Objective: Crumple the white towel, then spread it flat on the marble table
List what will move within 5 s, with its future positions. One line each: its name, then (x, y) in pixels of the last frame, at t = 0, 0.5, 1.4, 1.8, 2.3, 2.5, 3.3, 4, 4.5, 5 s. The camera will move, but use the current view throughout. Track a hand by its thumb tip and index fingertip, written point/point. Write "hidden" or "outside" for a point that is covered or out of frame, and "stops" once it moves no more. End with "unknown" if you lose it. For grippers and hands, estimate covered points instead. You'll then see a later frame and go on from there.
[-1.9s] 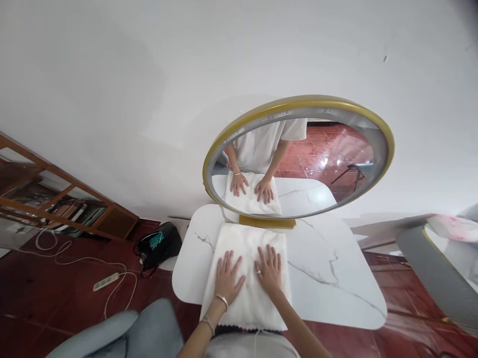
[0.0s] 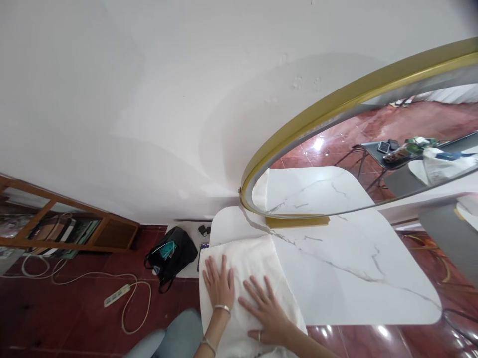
white towel: (246, 293) (244, 255) (254, 287) (305, 283) (305, 287) (281, 288) (288, 279) (290, 281) (288, 279) (292, 283)
left hand: (228, 272)/(224, 257) (236, 255)/(234, 240) (241, 300)/(234, 280) (292, 276)/(288, 257) (288, 275)/(285, 258) (264, 278)/(261, 261) (269, 265)/(270, 250) (271, 265)/(270, 250) (252, 236)/(247, 229) (248, 239)/(248, 242)
right hand: (249, 336)/(239, 298) (244, 263)/(239, 244) (261, 289)/(253, 275) (313, 276)/(308, 260) (309, 274)/(304, 260) (288, 274)/(280, 262) (297, 266)/(289, 253) (299, 267)/(291, 254) (321, 238)/(321, 234) (319, 239)/(325, 236)

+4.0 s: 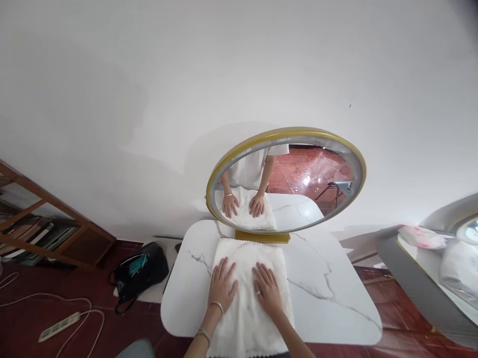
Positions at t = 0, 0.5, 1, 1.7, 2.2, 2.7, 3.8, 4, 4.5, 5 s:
white towel: (248, 296) (248, 295) (246, 293) (237, 219) (238, 218) (238, 217) (235, 193) (244, 184) (289, 170) (276, 170)
left hand: (234, 280)/(235, 263) (221, 249)/(218, 243) (214, 247)/(212, 249) (204, 207)/(197, 210) (208, 203)/(204, 197) (206, 197)/(209, 195) (205, 189)/(210, 188) (209, 175)/(215, 172) (339, 133)/(329, 134) (243, 142)/(243, 135)
right hand: (258, 282)/(252, 268) (281, 255)/(284, 253) (276, 252)/(282, 251) (257, 221)/(255, 218) (254, 225)/(241, 220) (249, 211)/(246, 207) (230, 185)/(212, 182) (239, 176)/(226, 169) (342, 161)/(356, 148) (265, 154)/(268, 139)

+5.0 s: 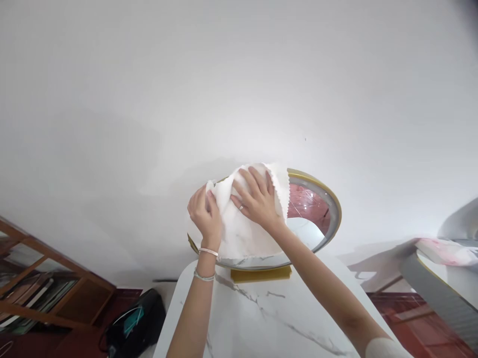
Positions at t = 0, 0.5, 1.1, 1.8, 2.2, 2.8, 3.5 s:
white towel: (246, 211) (281, 208) (287, 265) (300, 223) (293, 207) (282, 266) (290, 208)
left hand: (209, 191)/(211, 182) (332, 186)/(326, 188) (295, 257)/(304, 251) (294, 208)/(297, 207) (297, 186)/(299, 170) (271, 261)/(278, 250) (275, 196)/(282, 179)
right hand: (235, 197)/(234, 183) (323, 202)/(335, 192) (299, 263)/(295, 253) (315, 230)/(311, 229) (302, 215)/(299, 207) (294, 260)/(284, 258) (302, 211)/(294, 205)

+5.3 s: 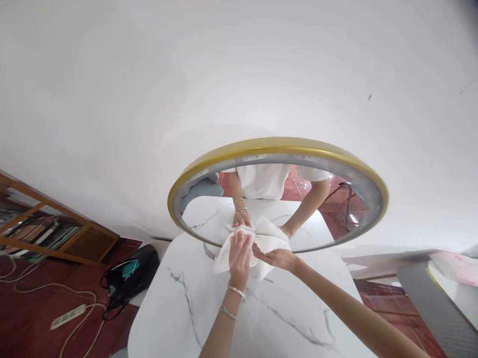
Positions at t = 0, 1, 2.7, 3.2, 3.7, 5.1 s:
white towel: (251, 251) (253, 206) (224, 240) (270, 274) (211, 245) (287, 257)
left hand: (244, 249)/(247, 236) (228, 187)/(206, 160) (197, 230)/(176, 228) unknown
right hand: (265, 248)/(252, 251) (264, 216)/(256, 189) unknown

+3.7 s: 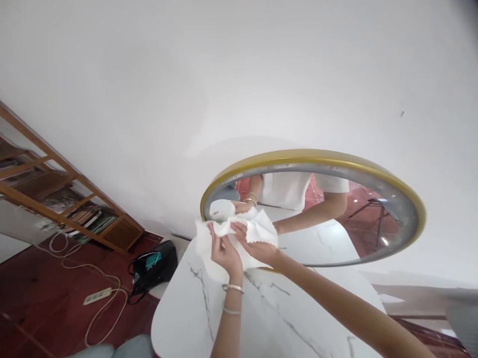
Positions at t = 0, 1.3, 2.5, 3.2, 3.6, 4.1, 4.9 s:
white towel: (233, 244) (307, 269) (272, 310) (277, 328) (280, 333) (303, 339) outside
right hand: (244, 241)/(231, 235) (316, 273)/(327, 260) (317, 301)/(313, 302) (325, 301)/(322, 300) (345, 314)/(344, 317) (388, 327)/(375, 315) outside

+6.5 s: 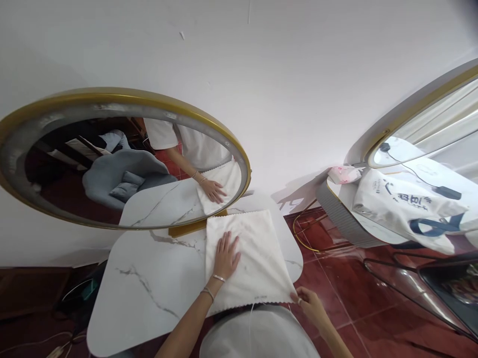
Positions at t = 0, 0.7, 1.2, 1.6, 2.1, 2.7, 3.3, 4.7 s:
white towel: (246, 259) (255, 251) (256, 233) (254, 231) (257, 244) (262, 238) (263, 253) (236, 262)
left hand: (238, 252)/(239, 238) (249, 231)/(246, 220) (250, 208)/(247, 200) (246, 202)/(245, 198) (251, 219)/(245, 207) (257, 241)/(254, 224) (255, 259)/(254, 241) (242, 291)/(236, 264)
right hand: (291, 292)/(296, 301) (256, 224)/(255, 213) (254, 207)/(251, 198) (249, 201)/(246, 196) (260, 223)/(256, 212) (267, 216)/(266, 206) (276, 250)/(274, 234) (245, 262)/(242, 245)

